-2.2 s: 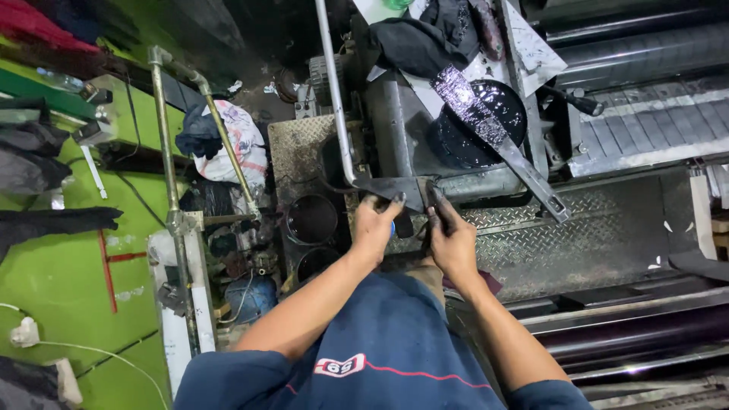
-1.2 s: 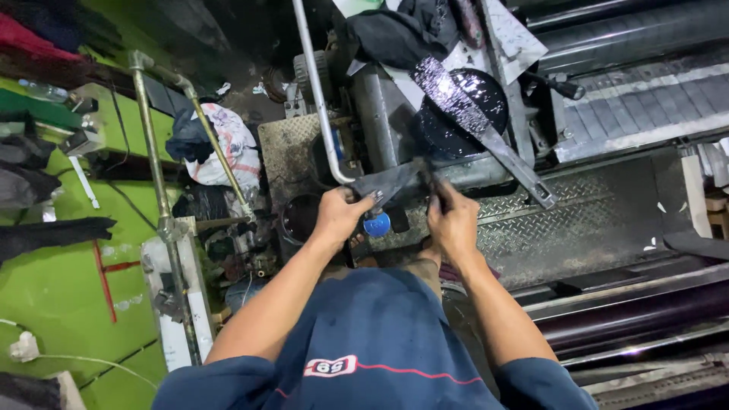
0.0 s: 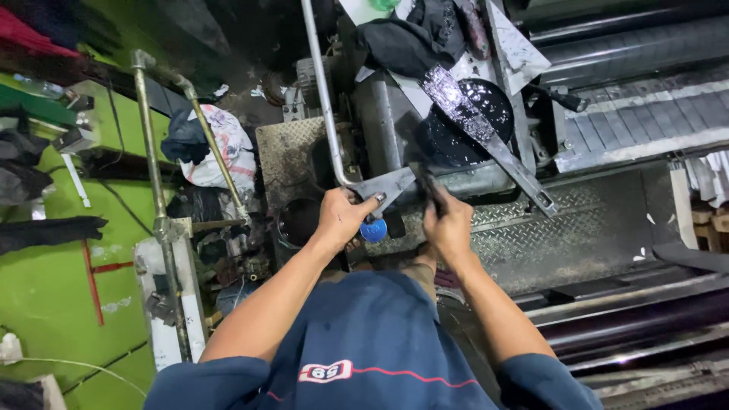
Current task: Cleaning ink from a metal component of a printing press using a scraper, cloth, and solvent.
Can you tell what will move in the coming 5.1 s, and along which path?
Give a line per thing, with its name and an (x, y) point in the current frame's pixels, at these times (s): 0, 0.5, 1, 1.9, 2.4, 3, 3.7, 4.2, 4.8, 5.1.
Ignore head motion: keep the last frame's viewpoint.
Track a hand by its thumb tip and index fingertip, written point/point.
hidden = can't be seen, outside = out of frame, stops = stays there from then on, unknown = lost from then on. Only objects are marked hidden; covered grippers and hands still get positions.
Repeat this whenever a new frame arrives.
smooth triangular metal plate: (385, 188) (386, 194) (386, 198) (375, 184) (373, 217) (372, 237) (368, 242) (365, 246) (363, 238) (367, 238)
small dark-handled scraper: (428, 186) (418, 192) (411, 199) (442, 197) (415, 201) (402, 202) (387, 208) (391, 213) (421, 220) (408, 195)
left hand: (382, 197)/(372, 204) (386, 211)/(380, 210) (383, 211)/(374, 221) (366, 191)/(361, 182) (368, 191)/(374, 214) (376, 209)/(375, 228) (378, 211)/(382, 230) (374, 210)/(374, 232) (368, 206)/(364, 230) (370, 211)/(362, 233)
right hand: (427, 208)/(424, 192) (414, 212)/(410, 192) (410, 219)/(405, 201) (450, 211)/(443, 195) (422, 216)/(416, 197) (406, 219)/(394, 203) (398, 231)/(387, 214) (400, 224)/(389, 207) (415, 227)/(410, 200) (406, 210)/(409, 205)

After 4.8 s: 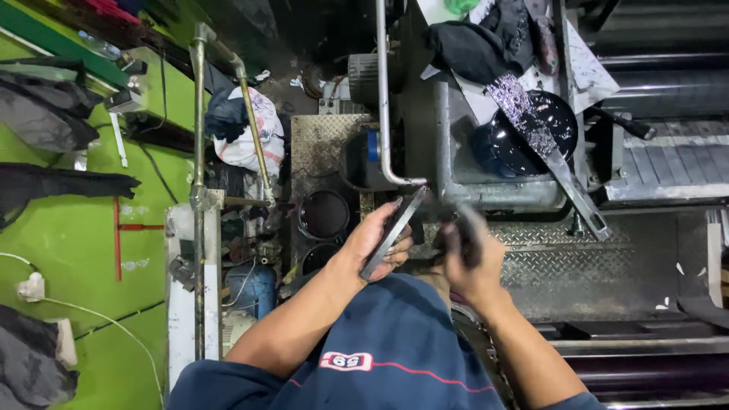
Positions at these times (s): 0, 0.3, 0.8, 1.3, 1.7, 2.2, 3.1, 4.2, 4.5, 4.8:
smooth triangular metal plate: (393, 231) (398, 232) (393, 228) (393, 220) (397, 218) (397, 219) (396, 216) (393, 222) (392, 208) (399, 210)
small dark-handled scraper: (456, 222) (444, 196) (450, 211) (424, 240) (402, 227) (423, 233) (449, 207) (408, 230) (469, 202) (484, 198)
left hand: (403, 201)/(395, 224) (405, 206)/(393, 227) (404, 200)/(392, 223) (396, 188)/(388, 213) (392, 192)/(397, 218) (388, 184)/(395, 207) (390, 188)/(396, 191) (396, 191)/(404, 206) (377, 180)/(406, 169) (387, 186)/(415, 183)
right hand: (447, 228)/(448, 201) (440, 211)/(444, 206) (442, 218)/(451, 203) (417, 243)/(426, 224) (425, 239)/(413, 221) (428, 243)/(423, 222) (450, 214)/(449, 214) (409, 239)/(407, 245) (480, 210)/(472, 216) (493, 208)/(485, 214)

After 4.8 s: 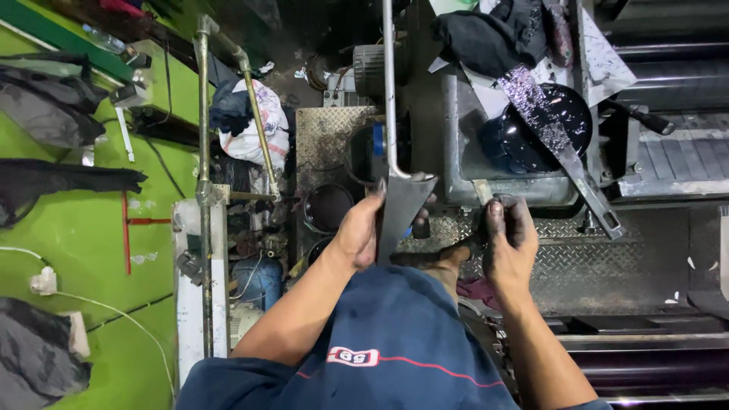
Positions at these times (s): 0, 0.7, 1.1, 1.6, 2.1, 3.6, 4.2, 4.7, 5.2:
smooth triangular metal plate: (401, 207) (417, 227) (417, 228) (417, 229) (413, 225) (392, 220) (410, 255) (412, 231) (419, 228)
small dark-handled scraper: (486, 195) (435, 224) (438, 212) (428, 219) (417, 231) (458, 202) (434, 222) (458, 220) (435, 244)
left hand: (389, 183)/(417, 180) (422, 257)/(425, 199) (422, 257)/(422, 204) (419, 253)/(423, 205) (412, 253)/(419, 203) (373, 197)/(393, 208) (392, 217)/(415, 247) (383, 191)/(410, 203) (395, 196)/(414, 196)
right hand: (496, 205)/(488, 211) (448, 222)/(444, 234) (450, 217)/(446, 232) (441, 223)/(438, 236) (430, 232)/(427, 247) (460, 215)/(453, 217) (446, 226)/(448, 217) (469, 231)/(463, 236) (423, 245)/(422, 247)

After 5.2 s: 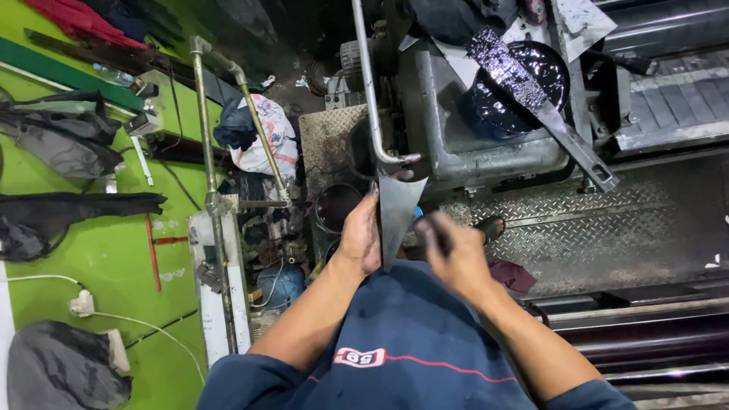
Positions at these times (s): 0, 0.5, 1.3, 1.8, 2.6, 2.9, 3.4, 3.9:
smooth triangular metal plate: (396, 210) (378, 209) (447, 91) stops
ink-crusted triangular metal plate: hidden hidden hidden hidden (402, 151) (403, 157) (343, 173) (387, 118)
small dark-handled scraper: (428, 228) (412, 222) (470, 222) (462, 218) (429, 137) (428, 126) (433, 132) (447, 150)
black rag: (444, 16) (444, 16) (444, 16) (412, 25) (406, 119) (412, 110) (429, 90) (429, 90)
left hand: (383, 185)/(403, 183) (366, 182)/(386, 179) (387, 68)/(387, 78) (362, 46)/(360, 50) (419, 164)/(417, 161) (396, 196)/(395, 192) (373, 212)/(361, 193) (405, 136)/(402, 133)
right hand: (416, 230)/(417, 232) (423, 232)/(420, 235) (475, 228)/(471, 229) (471, 223)/(471, 224) (438, 143)/(437, 148) (436, 131)/(437, 133) (446, 138)/(442, 138) (458, 156)/(453, 153)

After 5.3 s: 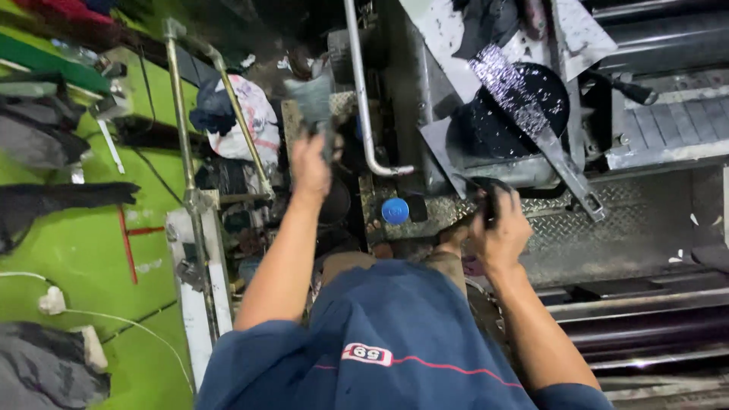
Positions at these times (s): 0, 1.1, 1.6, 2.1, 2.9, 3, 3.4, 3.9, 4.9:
ink-crusted triangular metal plate: (313, 106) (321, 313) hidden hidden (278, 188) (293, 155) (317, 107) (294, 98) (295, 135)
small dark-handled scraper: (484, 199) (377, 190) (355, 153) (341, 148) (390, 107) (402, 97) (504, 11) hidden hidden
black rag: (467, 134) hidden hidden hidden (344, 137) (358, 143) (395, 116) (369, 114) (362, 144)
putty knife with reddish handle: (534, 16) (534, 16) (534, 16) (534, 16) (534, 16) (534, 16) (534, 16) outside outside
left hand: (325, 128)/(330, 125) (333, 318)/(336, 318) unknown
right hand: (480, 200)/(489, 187) (370, 196)/(388, 193) (355, 157)/(360, 146) (342, 157)/(345, 151) (385, 191)/(368, 159) (400, 180)/(383, 153) (482, 25)/(474, 17) outside outside

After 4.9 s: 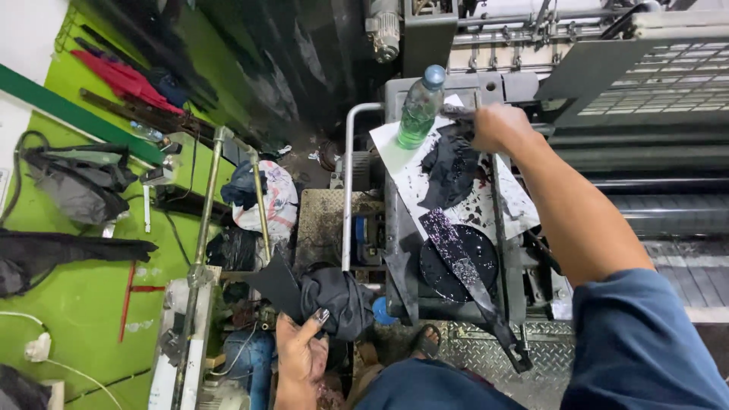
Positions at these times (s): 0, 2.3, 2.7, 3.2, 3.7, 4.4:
ink-crusted triangular metal plate: (279, 287) outside outside outside (292, 380) (381, 359)
small dark-handled scraper: hidden hidden hidden (84, 371) (232, 364) (412, 355)
black rag: (336, 302) (362, 241) (376, 236) (395, 229) (416, 221) (416, 221)
left hand: (319, 317)/(310, 292) outside outside outside (280, 398)/(299, 405) (372, 377)/(377, 374)
right hand: (481, 140)/(489, 132) (341, 238)/(340, 201) (72, 329)/(56, 308) (113, 375)/(97, 376) (414, 353)/(406, 339) (421, 370)/(412, 369)

